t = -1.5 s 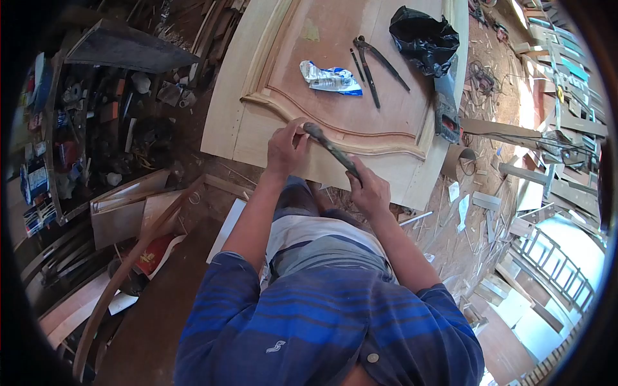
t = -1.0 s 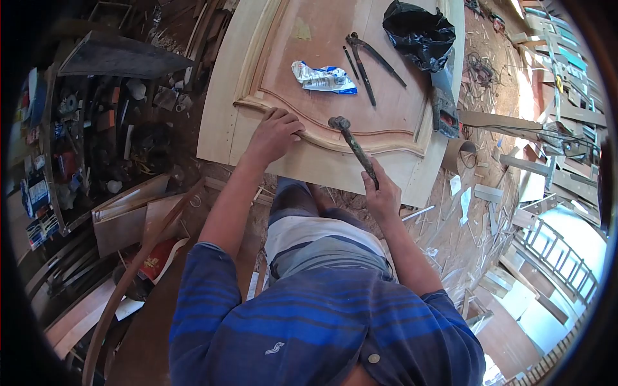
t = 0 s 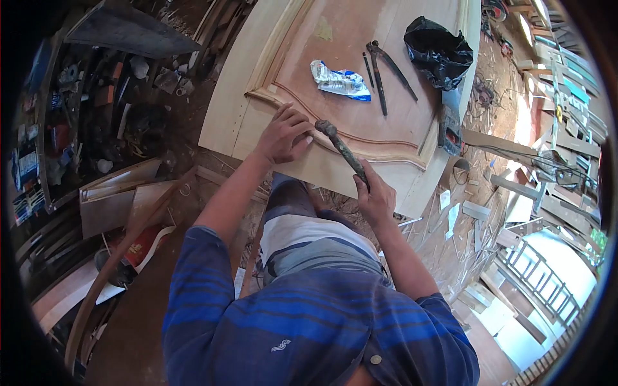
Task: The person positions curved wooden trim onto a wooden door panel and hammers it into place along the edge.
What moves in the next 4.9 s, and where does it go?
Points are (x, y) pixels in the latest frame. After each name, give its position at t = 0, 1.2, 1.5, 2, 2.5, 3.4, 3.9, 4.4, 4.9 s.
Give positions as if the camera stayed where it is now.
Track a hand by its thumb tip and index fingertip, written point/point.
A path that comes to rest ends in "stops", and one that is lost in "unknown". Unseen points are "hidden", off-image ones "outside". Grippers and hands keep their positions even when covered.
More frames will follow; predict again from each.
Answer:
hammer: (344, 151) (340, 154) (340, 157) (345, 154) (340, 151) (339, 155) (349, 155) (340, 155) (355, 160)

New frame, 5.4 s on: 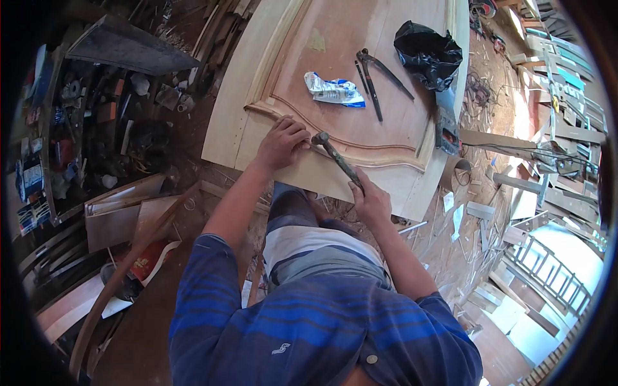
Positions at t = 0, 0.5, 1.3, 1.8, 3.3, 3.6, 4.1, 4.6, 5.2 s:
hammer: (339, 159) (342, 162) (338, 161) (371, 159) (343, 146) (326, 128) (307, 134) (283, 140) (280, 140)
left hand: (306, 143)/(306, 135) (306, 145)/(307, 136) (306, 145)/(307, 135) (323, 105)/(317, 103) (273, 136)/(271, 127) (249, 117)/(246, 114) (243, 113)/(244, 115) (239, 112)/(238, 114) (246, 110)/(242, 102)
right hand: (352, 186)/(356, 166) (351, 187)/(356, 166) (353, 185)/(356, 167) (374, 183)/(382, 170) (353, 172)/(357, 153) (336, 151)/(340, 131) (327, 155)/(324, 133) (309, 154)/(298, 137) (304, 154)/(294, 136)

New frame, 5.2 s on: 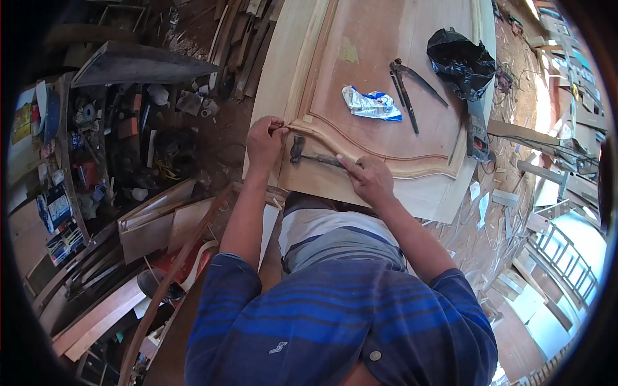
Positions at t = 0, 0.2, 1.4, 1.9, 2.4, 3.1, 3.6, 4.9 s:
hammer: (323, 159) (321, 159) (398, 150) (400, 152) (400, 152) (400, 152) (400, 152) (393, 151)
metal try square with orange handle: hidden hidden (489, 148) (489, 148) (489, 148) (481, 125) stops
left hand: (284, 130)/(279, 122) (285, 130)/(281, 121) (308, 135)/(307, 131) (307, 134)/(306, 130) (267, 141)/(264, 135) (279, 133)/(276, 130) (280, 130)/(278, 128) (289, 128)/(286, 123)
right hand: (347, 173)/(338, 158) (344, 175)/(338, 161) (431, 164)/(435, 154) (449, 143)/(454, 135) (471, 159)/(487, 149) (464, 138)/(472, 131) (467, 147)/(475, 138) (403, 168)/(410, 160)

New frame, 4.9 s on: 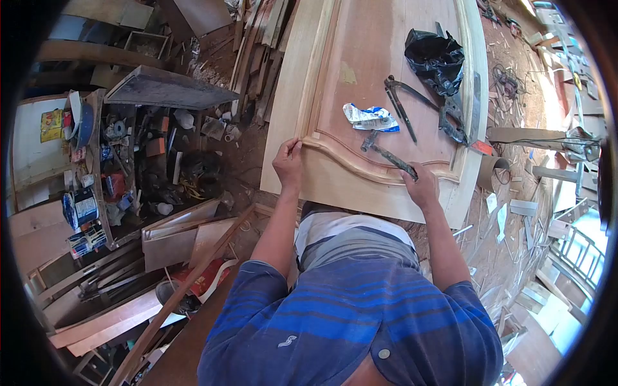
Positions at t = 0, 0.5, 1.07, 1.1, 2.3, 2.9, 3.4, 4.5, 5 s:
hammer: (392, 158) (380, 155) (373, 155) (373, 155) (323, 150) (324, 151) (337, 141) (328, 146) (326, 148)
right hand: (403, 173)/(409, 166) (389, 171)/(396, 165) (384, 170)/(390, 166) (384, 170)/(390, 165) (344, 167)/(342, 150) (344, 167)/(343, 152) (354, 159)/(352, 143) (349, 163)/(343, 146) (347, 163)/(341, 148)

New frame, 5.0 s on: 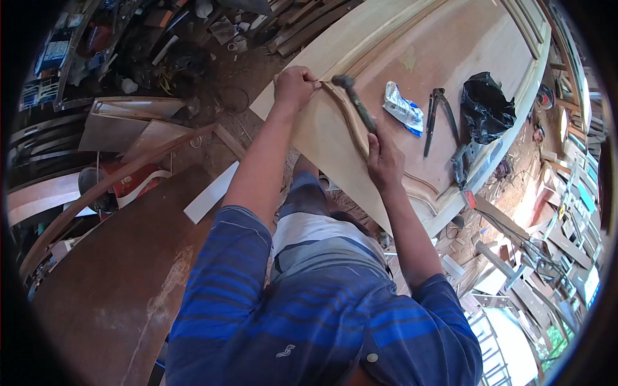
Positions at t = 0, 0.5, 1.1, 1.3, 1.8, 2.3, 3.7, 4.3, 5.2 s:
hammer: (359, 107) (355, 110) (354, 111) (373, 110) (354, 105) (356, 109) (361, 105) (425, 181) (442, 244)
left hand: (317, 84)/(311, 80) (318, 85)/(312, 82) (318, 85)/(314, 82) (321, 85)/(314, 84) (318, 84)/(312, 81) (318, 85)/(313, 82) (321, 86)/(313, 84) (322, 83)/(312, 81) (377, 196)/(398, 172)
right hand: (370, 135)/(375, 117) (370, 137)/(374, 118) (366, 137)/(370, 121) (373, 139)/(378, 121) (367, 131)/(369, 116) (367, 137)/(371, 121) (374, 131)/(379, 117) (422, 207)/(428, 196) (430, 259)/(432, 255)

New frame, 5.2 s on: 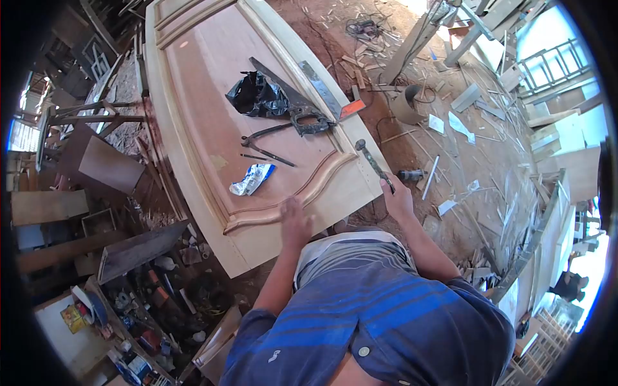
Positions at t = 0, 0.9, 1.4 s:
hammer: (374, 164) (416, 156) (421, 140)
left hand: (312, 218)/(294, 197) (356, 161)/(358, 154) (347, 165)/(342, 158)
right hand: (383, 182)/(385, 174) (423, 171)/(423, 163) (434, 150)/(429, 144)

